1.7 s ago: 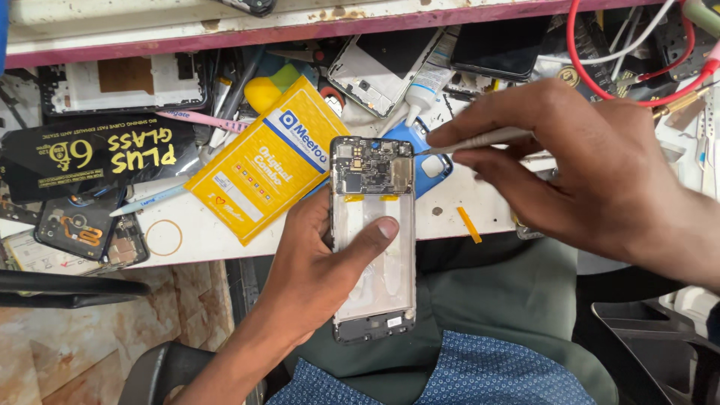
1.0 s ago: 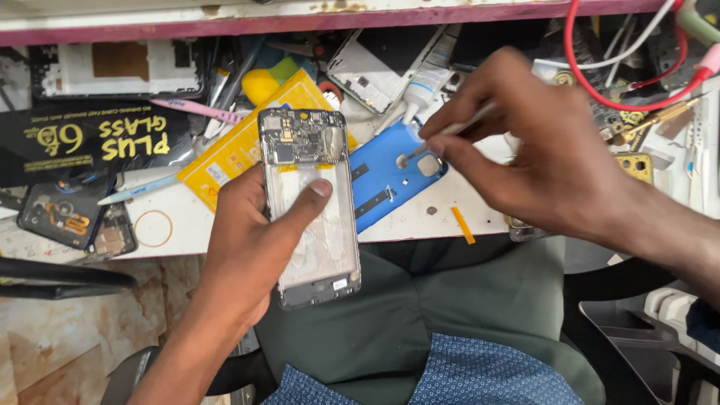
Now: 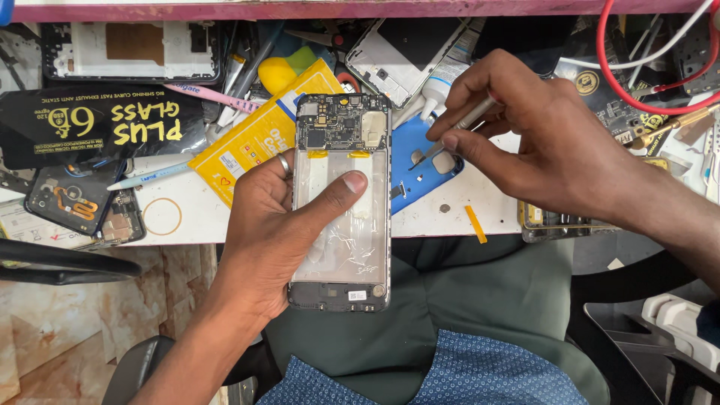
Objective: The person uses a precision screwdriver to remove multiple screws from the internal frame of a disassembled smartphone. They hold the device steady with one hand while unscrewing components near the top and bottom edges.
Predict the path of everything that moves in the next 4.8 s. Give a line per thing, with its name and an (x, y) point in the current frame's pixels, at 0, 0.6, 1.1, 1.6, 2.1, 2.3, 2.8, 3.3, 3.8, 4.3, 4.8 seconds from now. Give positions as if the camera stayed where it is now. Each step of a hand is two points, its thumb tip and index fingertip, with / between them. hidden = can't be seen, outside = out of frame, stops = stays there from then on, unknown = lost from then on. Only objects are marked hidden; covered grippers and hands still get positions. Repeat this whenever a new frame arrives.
disassembled smartphone frame: (342, 202) (330, 201) (368, 177) (379, 144) (390, 143) stops
silver precision screwdriver with red cap: (461, 124) (463, 120) (493, 136) (520, 150) (501, 160) (494, 164) (490, 168) (490, 168) (482, 178) (506, 166) (502, 162)
left hand: (357, 180)/(355, 165) (345, 177)/(340, 151) (373, 171)/(369, 137) (403, 188)/(372, 115) (410, 197)/(381, 116) stops
right hand: (450, 140)/(457, 104) (453, 131)/(465, 94) (496, 134)/(510, 93) (517, 156)/(532, 115) (500, 169)/(519, 127) (499, 171)/(515, 129) (493, 175)/(511, 131) (493, 177)/(509, 131) (485, 187)/(497, 143) (504, 167)/(525, 119) (501, 167)/(518, 119)

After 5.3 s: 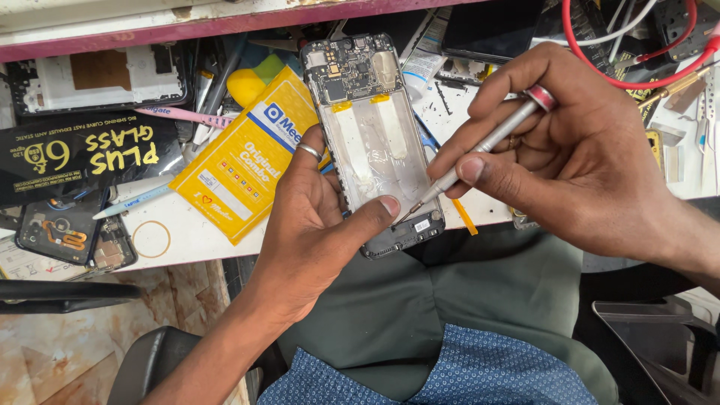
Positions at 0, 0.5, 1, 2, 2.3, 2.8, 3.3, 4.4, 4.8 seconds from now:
disassembled smartphone frame: (370, 145) (375, 146) (376, 145) (377, 130) (377, 131) (375, 133) (375, 129) (371, 119) (370, 119)
silver precision screwdriver with red cap: (472, 159) (480, 155) (478, 154) (488, 144) (487, 146) (479, 148) (501, 153) (493, 172) (487, 192)
left hand: (393, 205)/(358, 121) (388, 208)/(350, 123) (385, 210)/(342, 122) (389, 233)/(354, 113) (391, 235)/(350, 113) (393, 231)/(364, 109) (389, 231)/(356, 108) stops
right hand: (476, 160)/(486, 111) (481, 159)/(495, 106) (481, 159)/(493, 109) (492, 148)/(509, 97) (488, 153)/(501, 104) (479, 155)/(492, 106) (491, 164)/(521, 101) (480, 185)/(511, 123) (471, 211)/(504, 161)

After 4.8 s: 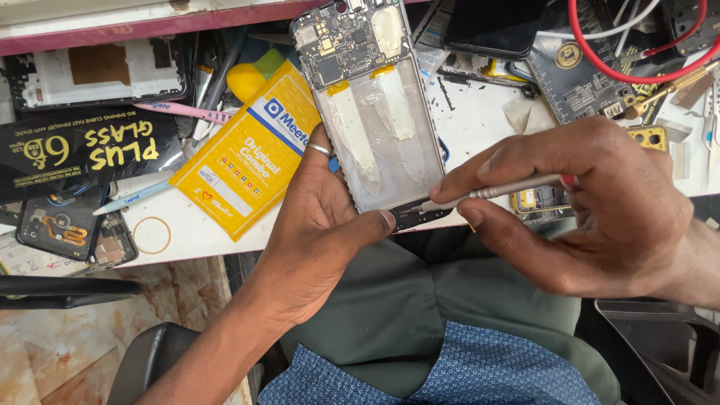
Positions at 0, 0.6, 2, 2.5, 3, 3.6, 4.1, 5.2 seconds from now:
disassembled smartphone frame: (372, 116) (373, 116) (375, 118) (376, 116) (378, 117) (372, 137) (382, 140) (329, 144)
silver precision screwdriver with red cap: (493, 192) (489, 193) (494, 197) (494, 195) (493, 201) (483, 224) hidden (456, 145)
left hand: (390, 226)/(358, 103) (388, 225)/(354, 104) (393, 218)/(362, 107) (391, 219)/(358, 109) (394, 217)/(375, 115) (387, 213)/(367, 134) (401, 218)/(386, 139) (343, 194)/(323, 129)
right hand: (476, 211)/(511, 160) (471, 210)/(506, 160) (477, 212)/(509, 162) (477, 211)/(513, 163) (476, 221)/(503, 176) (461, 256)/(468, 205) (444, 247)/(449, 202) (449, 155)/(464, 129)

